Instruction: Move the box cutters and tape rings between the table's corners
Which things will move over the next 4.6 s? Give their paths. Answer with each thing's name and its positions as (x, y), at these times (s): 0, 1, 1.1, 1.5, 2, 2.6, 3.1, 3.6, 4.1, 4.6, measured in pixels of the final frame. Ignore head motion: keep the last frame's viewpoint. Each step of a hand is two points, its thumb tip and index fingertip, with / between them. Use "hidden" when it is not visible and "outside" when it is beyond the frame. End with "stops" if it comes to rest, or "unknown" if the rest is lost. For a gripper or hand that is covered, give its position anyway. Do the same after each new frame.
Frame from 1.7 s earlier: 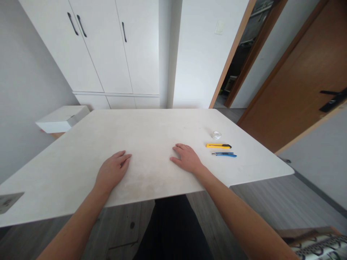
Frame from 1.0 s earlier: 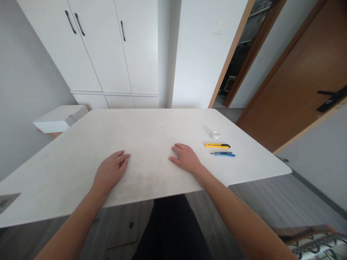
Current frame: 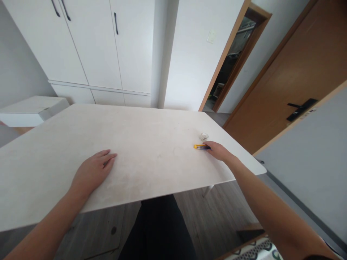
yellow box cutter: (202, 147) (180, 126) (150, 124) (77, 137) (74, 146) (85, 134) (78, 138) (71, 143) (63, 147) (63, 147)
blue box cutter: (205, 147) (182, 125) (151, 123) (79, 134) (75, 142) (87, 131) (72, 139) (55, 147) (34, 158) (34, 158)
bunch of clear tape rings: (203, 136) (178, 130) (147, 129) (132, 133) (111, 139) (81, 148) (85, 145) stops
left hand: (113, 158)/(116, 156) (112, 157)/(117, 155) (112, 157)/(117, 155) (112, 158)/(116, 158) (112, 158)/(114, 152) (112, 158)/(115, 158) (112, 158)/(116, 156) (103, 153)/(111, 149) (112, 158)/(117, 156) (113, 158)/(116, 155)
right hand: (209, 149)/(202, 145) (178, 132)/(181, 129) (149, 131)/(152, 127) (78, 146)/(84, 136) (74, 155)/(79, 144) (78, 143)/(91, 136) unknown

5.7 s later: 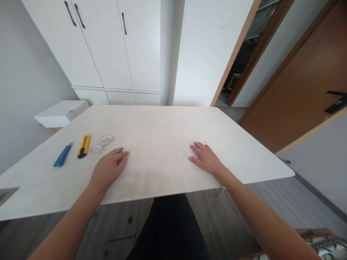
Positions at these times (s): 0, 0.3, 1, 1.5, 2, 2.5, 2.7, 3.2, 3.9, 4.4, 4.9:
bunch of clear tape rings: (102, 144) (102, 144) (102, 144) (102, 144) (102, 144) (102, 144) (102, 144) (100, 142) (94, 146) (92, 150) (92, 150)

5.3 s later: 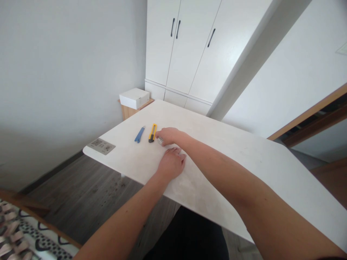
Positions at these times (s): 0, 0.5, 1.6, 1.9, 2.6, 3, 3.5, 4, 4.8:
bunch of clear tape rings: (160, 140) (160, 139) (196, 141) (288, 187) (318, 213) (261, 181) (222, 168) (225, 168) (220, 169)
right hand: (163, 145)/(156, 138) (163, 144)/(157, 139) (196, 146)/(192, 139) (286, 193)/(277, 182) (318, 221)/(306, 207) (262, 189)/(254, 177) (226, 178)/(217, 160) (237, 177)/(227, 159) (224, 176)/(215, 166)

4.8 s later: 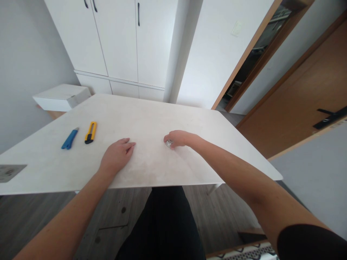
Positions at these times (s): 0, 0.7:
right hand: (172, 148)/(165, 143) (178, 144)/(172, 140)

